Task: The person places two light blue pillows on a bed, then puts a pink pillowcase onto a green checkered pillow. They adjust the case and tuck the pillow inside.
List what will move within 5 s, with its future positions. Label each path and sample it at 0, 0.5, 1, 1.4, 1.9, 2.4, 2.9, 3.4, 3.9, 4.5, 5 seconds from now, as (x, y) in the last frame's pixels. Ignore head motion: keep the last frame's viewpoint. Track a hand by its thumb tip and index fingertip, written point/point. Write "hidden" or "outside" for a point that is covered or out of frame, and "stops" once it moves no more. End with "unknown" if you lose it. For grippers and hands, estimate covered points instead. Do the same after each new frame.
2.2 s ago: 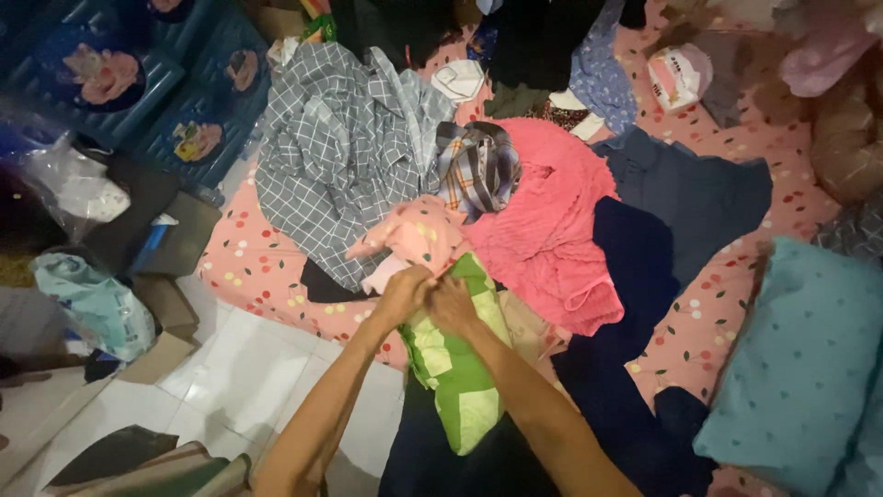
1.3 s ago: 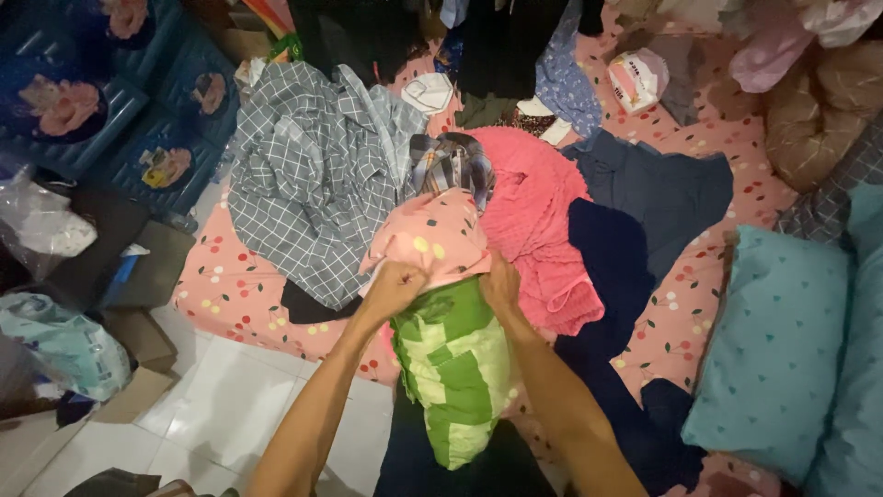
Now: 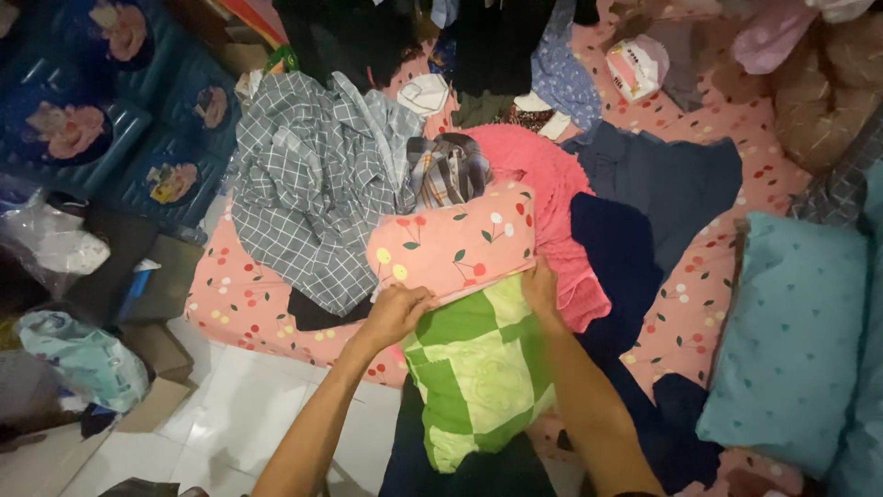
green checkered pillow: (473, 362) (488, 373) (490, 380) (482, 376) (469, 379) (454, 351) (435, 344) (470, 320) (508, 278) (512, 317) (506, 313)
pink cherry-print pillowcase: (455, 244) (482, 265) (483, 268) (475, 258) (487, 246) (438, 247) (417, 243) (394, 201) (370, 208) (338, 294) (324, 260)
left hand: (435, 303)/(430, 309) (433, 318)/(431, 319) (437, 320)/(431, 321) (453, 321)/(447, 313) (464, 302)/(461, 302) (433, 302)/(436, 299) (413, 290)/(415, 292) (417, 241)/(409, 238) (394, 215)/(398, 216) (384, 243)/(384, 245) (425, 241)/(428, 232)
right hand: (532, 267)/(529, 265) (548, 298)/(554, 298) (557, 307)/(554, 305) (523, 298)/(520, 294) (474, 302)/(468, 314) (466, 336)/(515, 316) (478, 335)/(483, 335) (467, 277)/(471, 278) (483, 241)/(477, 247) (479, 273)/(468, 275) (486, 267)/(487, 265)

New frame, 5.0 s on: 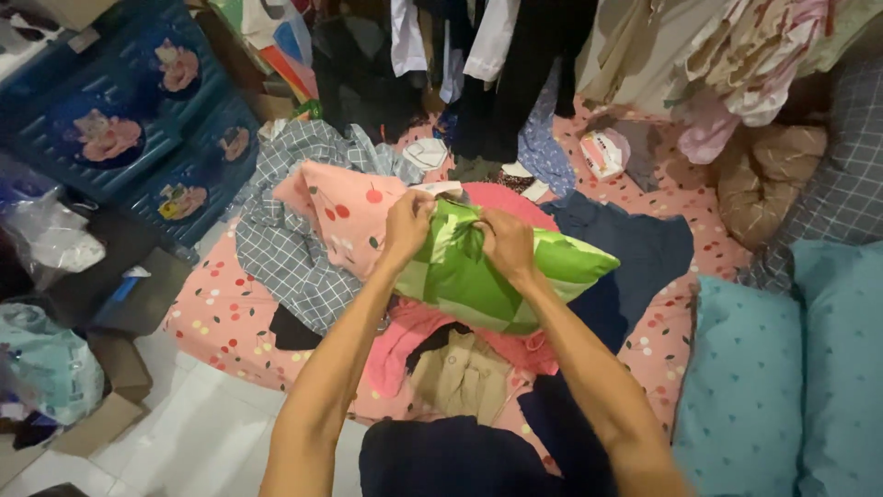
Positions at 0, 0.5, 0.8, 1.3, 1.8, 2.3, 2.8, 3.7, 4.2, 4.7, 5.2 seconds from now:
green checkered pillow: (490, 269) (472, 271) (451, 273) (413, 283) (414, 309) (396, 300) (352, 296) (389, 293) (399, 290) (392, 278) (415, 249)
pink cherry-print pillowcase: (348, 211) (391, 162) (400, 146) (386, 149) (371, 174) (369, 160) (328, 157) (321, 156) (324, 155) (316, 144) (361, 123)
left hand: (430, 206)/(432, 201) (406, 206)/(403, 207) (428, 191)/(427, 191) (379, 193)/(378, 195) (386, 216)/(375, 218) (366, 213)/(366, 213) (337, 223)/(336, 201) (352, 216)/(352, 213) (359, 201)/(359, 200) (376, 189)/(373, 187) (339, 217)/(330, 207)
right hand: (477, 225)/(478, 223) (478, 210)/(480, 212) (491, 216)/(487, 219) (419, 212)/(418, 219) (401, 216)/(401, 223) (381, 212)/(383, 219) (344, 208)/(347, 216) (368, 208)/(354, 175) (369, 250)/(359, 195) (379, 205)/(374, 192) (416, 178)/(424, 170)

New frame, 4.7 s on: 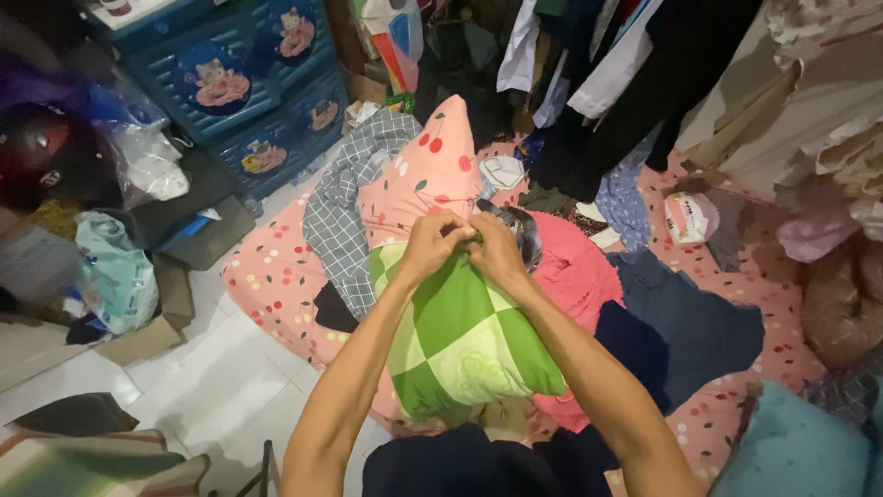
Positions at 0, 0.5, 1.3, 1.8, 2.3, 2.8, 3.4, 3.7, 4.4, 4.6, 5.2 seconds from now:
green checkered pillow: (462, 327) (491, 301) (500, 313) (492, 345) (497, 366) (495, 372) (484, 376) (477, 375) (483, 373) (477, 372) (466, 373)
pink cherry-print pillowcase: (425, 175) (473, 162) (488, 172) (470, 222) (470, 250) (470, 266) (451, 266) (453, 265) (466, 272) (461, 275) (456, 255)
left hand: (471, 234)/(469, 232) (423, 246)/(417, 233) (420, 225)/(421, 226) (433, 287)/(423, 280) (453, 308)/(443, 310) (456, 323)/(448, 329) (464, 316)/(457, 321) (466, 322)/(456, 327) (417, 308)/(414, 306) (420, 307)/(418, 309) (457, 305)/(453, 305)
right hand: (467, 247)/(466, 234) (514, 232)/(525, 226) (550, 234)/(562, 234) (538, 262)/(547, 264) (528, 294)/(541, 282) (512, 305)/(538, 298) (490, 317)/(500, 299) (471, 317)/(469, 306) (482, 314)/(490, 316) (481, 321)/(493, 318) (455, 310)/(456, 299)

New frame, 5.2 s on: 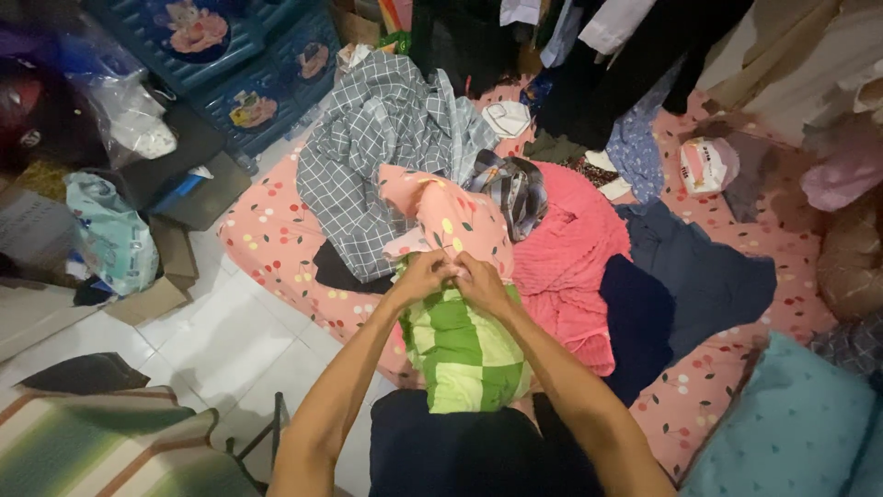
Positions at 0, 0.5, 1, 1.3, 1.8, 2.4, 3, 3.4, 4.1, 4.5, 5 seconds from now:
green checkered pillow: (466, 342) (476, 334) (483, 326) (477, 311) (494, 288) (494, 316) (524, 306) (511, 328) (523, 339) (518, 327) (511, 331)
pink cherry-print pillowcase: (453, 221) (474, 219) (507, 188) (520, 161) (571, 129) (563, 194) (598, 160) (537, 181) (523, 182) (530, 179) (548, 190)
left hand: (456, 273)/(451, 273) (456, 279)/(422, 272) (477, 265)/(471, 281) (487, 239)/(489, 246) (512, 218)/(518, 216) (497, 227)/(504, 212) (503, 241)/(503, 249) (489, 235)/(494, 224) (523, 267)/(510, 239) (480, 231)/(493, 229) (499, 226)/(505, 205)
right hand: (454, 278)/(454, 267) (465, 260)/(469, 257) (493, 228)/(498, 220) (495, 215)/(491, 214) (533, 186)/(535, 181) (550, 224)/(552, 210) (605, 188)/(612, 193) (572, 206)/(577, 207) (554, 204)/(571, 206) (548, 205)/(571, 206) (537, 242)/(560, 234)

